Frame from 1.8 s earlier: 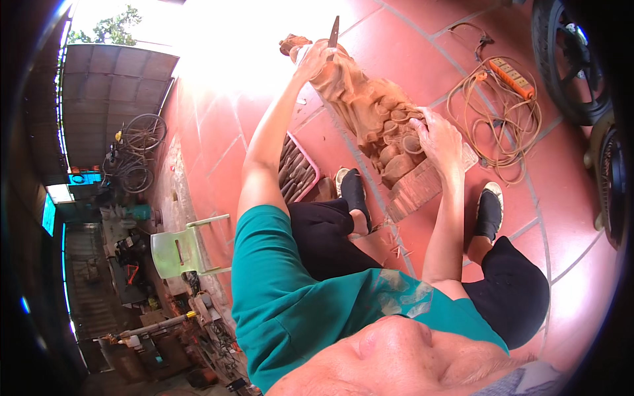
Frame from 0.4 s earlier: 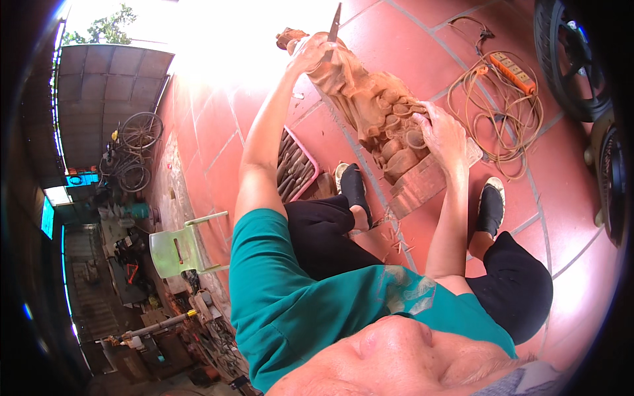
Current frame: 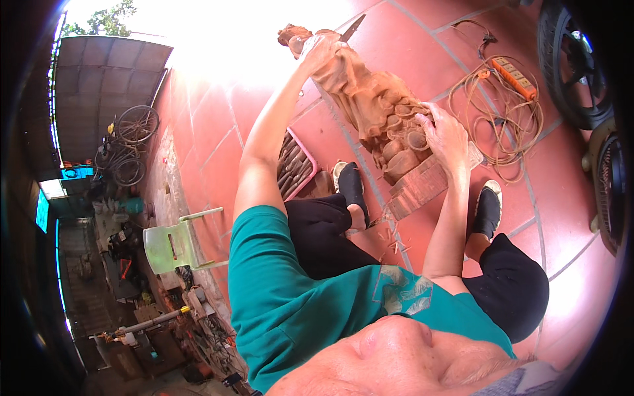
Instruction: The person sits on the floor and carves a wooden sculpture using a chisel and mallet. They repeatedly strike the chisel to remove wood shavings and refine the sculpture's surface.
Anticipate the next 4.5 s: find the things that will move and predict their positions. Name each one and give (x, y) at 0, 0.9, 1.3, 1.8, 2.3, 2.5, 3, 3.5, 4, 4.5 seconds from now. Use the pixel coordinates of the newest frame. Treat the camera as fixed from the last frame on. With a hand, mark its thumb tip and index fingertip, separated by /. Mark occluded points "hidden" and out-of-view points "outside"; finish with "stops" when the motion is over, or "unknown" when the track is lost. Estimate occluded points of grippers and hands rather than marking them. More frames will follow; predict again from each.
flat pointed metal carving blade: (350, 31) (326, 29) (326, 43) (313, 65) (307, 65) (311, 70) (295, 65) (299, 68) (298, 69) (283, 72)
left hand: (344, 43)/(338, 45) (331, 45)/(328, 52) (327, 58)/(324, 59) (324, 62)/(320, 64) (320, 67)/(318, 66) (322, 71)/(321, 67) (315, 69)/(315, 69) (314, 68)/(314, 68) (317, 72)/(317, 72) (307, 70)/(309, 71)

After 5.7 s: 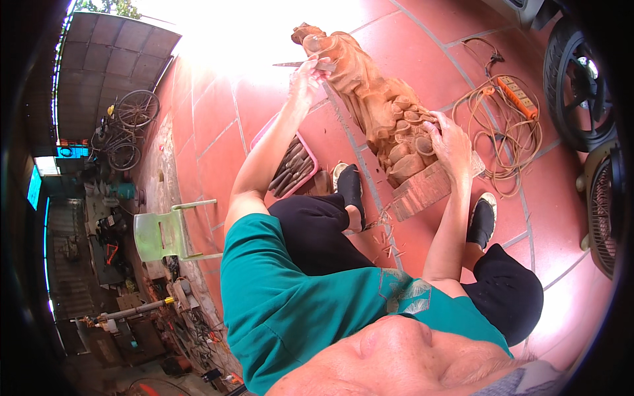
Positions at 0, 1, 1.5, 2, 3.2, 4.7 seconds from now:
flat pointed metal carving blade: (292, 64) (301, 59) (306, 90) (324, 63) (313, 74) (333, 45)
left hand: (314, 60)/(316, 56) (326, 59)/(328, 59) (343, 73)/(344, 66) (337, 65)/(337, 64) (328, 74)/(329, 70) (341, 58)/(335, 58)

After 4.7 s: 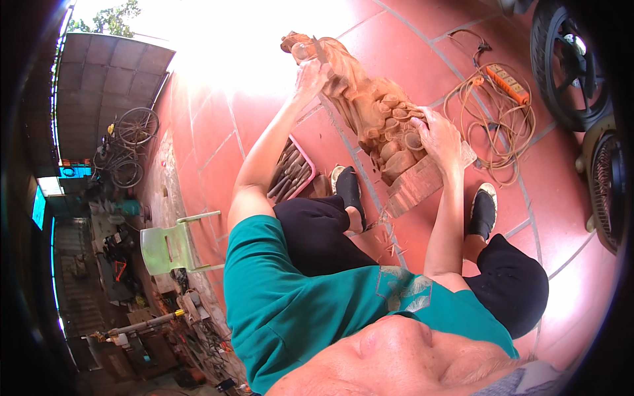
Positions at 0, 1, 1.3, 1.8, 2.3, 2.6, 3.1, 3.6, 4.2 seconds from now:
flat pointed metal carving blade: (320, 51) (332, 46) (327, 43) (328, 50) (321, 52) (312, 49) (305, 60) (301, 78) (304, 86)
left hand: (328, 63)/(323, 64) (336, 61)/(327, 64) (330, 54)/(322, 58) (332, 60)/(324, 64) (329, 60)/(321, 63) (325, 60)/(320, 66) (317, 65)/(314, 67) (316, 73)/(314, 72) (314, 84)/(314, 78)

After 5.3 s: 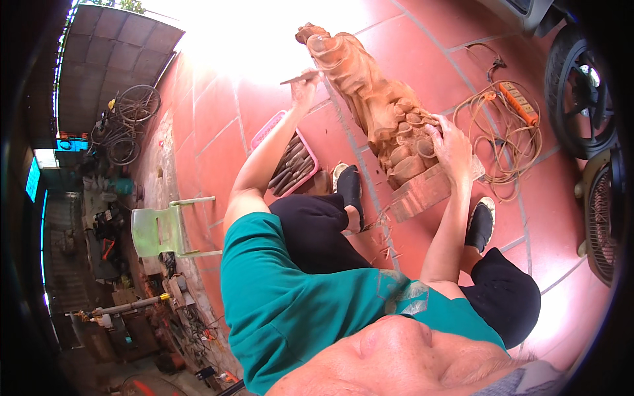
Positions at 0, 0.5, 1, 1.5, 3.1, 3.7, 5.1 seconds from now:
flat pointed metal carving blade: (299, 78) (303, 69) (307, 58) (318, 47) (327, 28) (339, 31) (335, 35)
left hand: (321, 74)/(322, 75) (325, 66)/(325, 68) (324, 61)/(324, 59) (333, 53)/(328, 53) (339, 37)/(331, 40) (351, 39)/(346, 37) (345, 46)/(337, 50)

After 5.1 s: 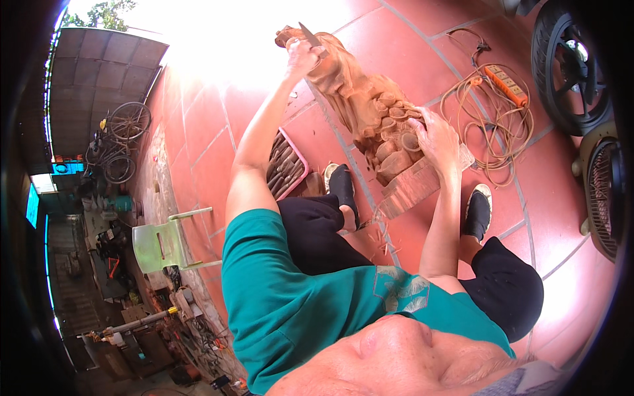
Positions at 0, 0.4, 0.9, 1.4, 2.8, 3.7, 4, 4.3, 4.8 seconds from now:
flat pointed metal carving blade: (311, 37) (306, 37) (311, 34) (319, 31) (336, 21) (341, 30) (328, 37) (333, 34) (316, 46)
left hand: (323, 46)/(315, 51) (320, 46)/(312, 50) (321, 47)/(316, 51) (323, 47)/(314, 50) (334, 36)/(329, 39) (337, 46)/(326, 49) (332, 51)/(321, 50) (331, 52)/(325, 52) (316, 63)/(311, 65)

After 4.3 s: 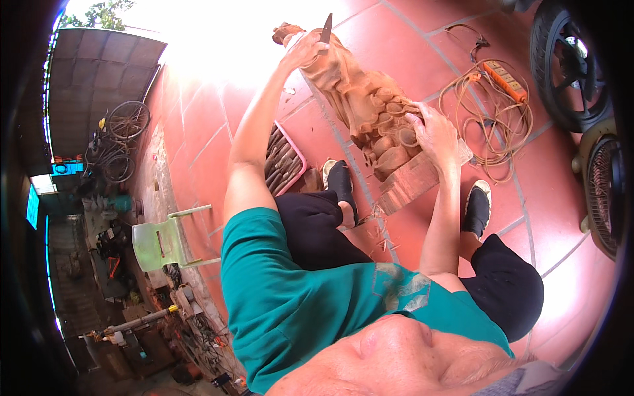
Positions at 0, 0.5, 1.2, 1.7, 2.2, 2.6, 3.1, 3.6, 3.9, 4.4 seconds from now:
flat pointed metal carving blade: (326, 31) (309, 43) (307, 61) (300, 70) (284, 62) (284, 66) (284, 57) (302, 50) (308, 46) (300, 47)
left hand: (325, 48)/(319, 49) (309, 60)/(304, 62) (320, 70)/(321, 67) (309, 70)/(310, 67) (303, 66)/(305, 68) (304, 67)/(304, 73) (305, 60)/(303, 61) (314, 61)/(310, 68) (314, 56)/(309, 61) (315, 55)/(306, 58)

